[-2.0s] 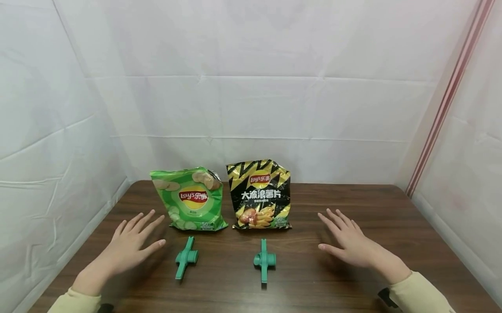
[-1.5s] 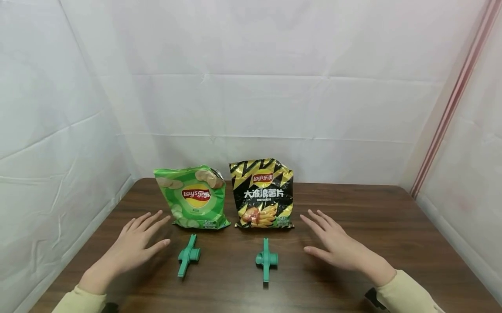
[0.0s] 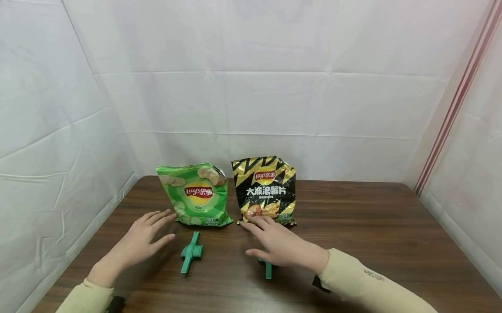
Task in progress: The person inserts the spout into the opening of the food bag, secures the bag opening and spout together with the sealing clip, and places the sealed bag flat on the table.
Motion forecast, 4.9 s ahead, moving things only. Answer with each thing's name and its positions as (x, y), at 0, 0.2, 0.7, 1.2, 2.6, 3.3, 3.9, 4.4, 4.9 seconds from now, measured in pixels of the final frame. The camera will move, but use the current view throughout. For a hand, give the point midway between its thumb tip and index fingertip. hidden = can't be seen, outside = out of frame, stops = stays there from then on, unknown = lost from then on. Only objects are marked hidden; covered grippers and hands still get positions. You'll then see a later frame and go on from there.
right hand: (238, 232) (231, 235) (216, 242) (209, 243) (199, 249) (195, 253) (197, 253) (198, 244) (200, 237)

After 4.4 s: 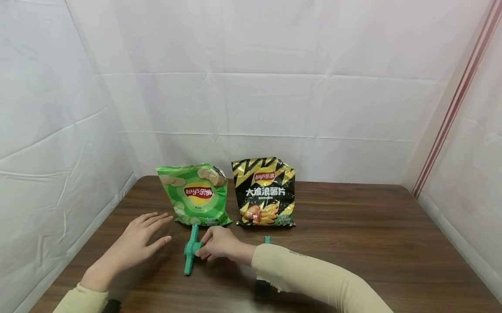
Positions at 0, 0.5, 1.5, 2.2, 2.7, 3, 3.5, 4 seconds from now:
teal hinged sealing clip: (191, 250) (195, 247) (198, 243) (198, 237) (197, 232) (197, 232) (198, 234) (198, 238)
teal capped pour spout: (197, 249) (201, 243) (203, 235) (201, 229) (203, 221) (202, 223) (203, 225) (202, 228)
left hand: (172, 224) (175, 221) (186, 222) (179, 223) stops
right hand: (197, 244) (200, 237) (200, 232) (198, 221) (200, 216) (197, 220) (198, 222) (197, 225)

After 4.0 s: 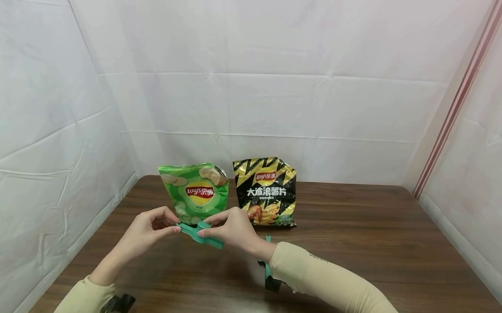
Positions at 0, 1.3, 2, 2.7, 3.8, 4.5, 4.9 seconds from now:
teal hinged sealing clip: (200, 237) (192, 251) (189, 257) (198, 261) stops
teal capped pour spout: (203, 228) (196, 239) (193, 245) (197, 240) (215, 220) (221, 215) (223, 213)
left hand: (178, 223) (169, 238) (167, 242) (170, 248) (170, 250) (172, 253) (169, 238)
right hand: (199, 225) (193, 237) (191, 243) (195, 232) (215, 213) (219, 209) (221, 208)

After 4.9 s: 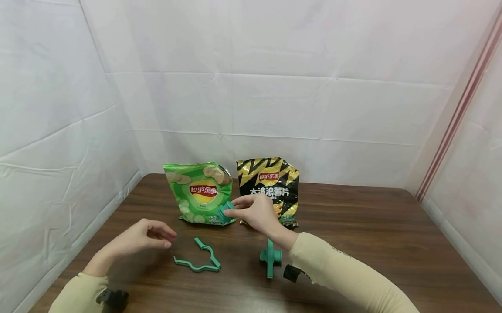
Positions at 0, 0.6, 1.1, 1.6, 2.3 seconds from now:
teal capped pour spout: (226, 212) (228, 211) (229, 211) (230, 210) (230, 194)
left hand: (172, 235) (162, 190) (168, 168) (173, 168) (169, 173)
right hand: (224, 206) (226, 205) (228, 206) (229, 204) (230, 189)

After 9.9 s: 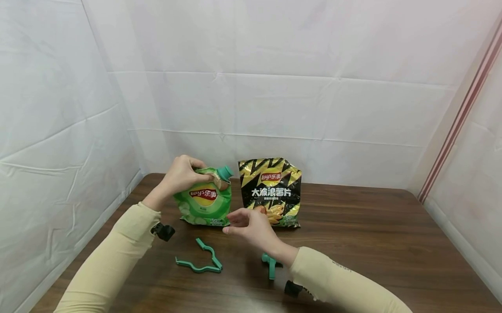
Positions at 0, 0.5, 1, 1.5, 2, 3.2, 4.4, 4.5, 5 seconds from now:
teal hinged sealing clip: (203, 258) (203, 258) (203, 258) (203, 259) (202, 263) (217, 235) (235, 193) (233, 190) (226, 181)
right hand: (222, 219) (213, 241) (207, 258) (207, 265) (211, 268) (230, 246) (241, 209) (240, 206) (232, 196)

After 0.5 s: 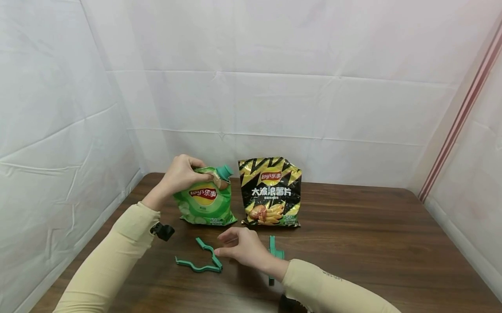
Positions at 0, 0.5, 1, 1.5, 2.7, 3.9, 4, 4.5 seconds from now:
teal hinged sealing clip: (203, 258) (203, 258) (203, 258) (202, 262) (217, 235) (235, 193) (233, 190) (226, 181)
right hand: (213, 240) (207, 257) (207, 265) (211, 268) (230, 245) (241, 208) (240, 206) (232, 195)

